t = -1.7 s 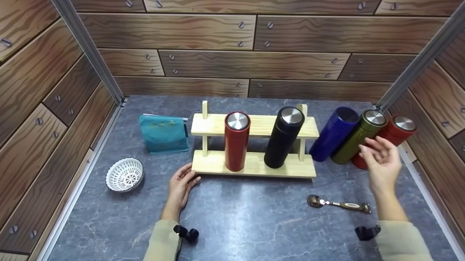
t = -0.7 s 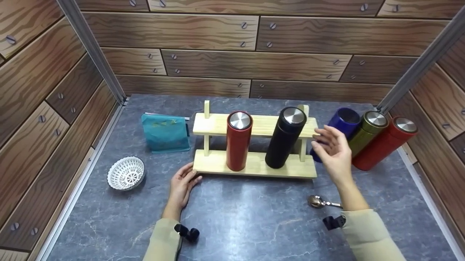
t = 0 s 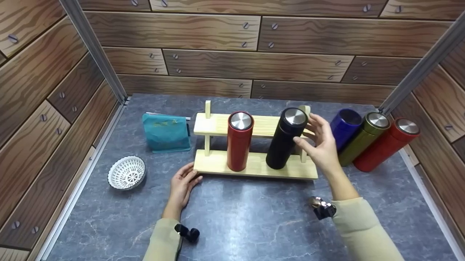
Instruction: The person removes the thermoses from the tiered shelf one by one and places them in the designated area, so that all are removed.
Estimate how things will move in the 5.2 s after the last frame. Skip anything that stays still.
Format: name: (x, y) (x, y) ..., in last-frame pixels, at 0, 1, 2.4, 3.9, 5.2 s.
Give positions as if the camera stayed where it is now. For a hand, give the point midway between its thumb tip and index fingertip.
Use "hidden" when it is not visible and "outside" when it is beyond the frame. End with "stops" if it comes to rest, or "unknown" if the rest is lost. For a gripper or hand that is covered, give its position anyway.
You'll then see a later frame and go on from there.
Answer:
black thermos: (286, 138) (289, 141) (335, 152) (343, 157) (345, 155)
right hand: (307, 130) (305, 133) (353, 143) (359, 148) (371, 154)

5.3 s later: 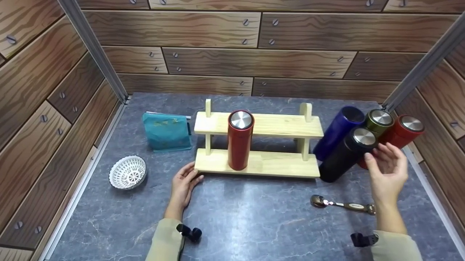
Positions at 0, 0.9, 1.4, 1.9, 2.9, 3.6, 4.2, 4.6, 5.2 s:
red thermos: (240, 141) (240, 141) (240, 141) (240, 141) (240, 141) (239, 141) (241, 144) (247, 145) (264, 149)
right hand: (379, 153) (374, 160) (341, 161) (317, 157) (275, 133) (253, 128) (251, 136) (258, 138) (276, 139)

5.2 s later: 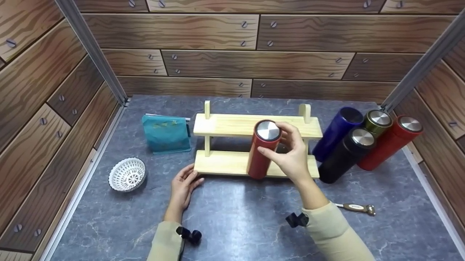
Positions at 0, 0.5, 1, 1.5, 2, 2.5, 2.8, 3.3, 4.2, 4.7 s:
red thermos: (263, 150) (280, 155) (300, 163) (321, 169) (343, 179) (366, 183) (377, 179) (378, 170) (372, 162) (373, 162)
right hand: (274, 140) (292, 147) (315, 156) (339, 164) (365, 172) (389, 178) (400, 175) (400, 163) (394, 153) (394, 155)

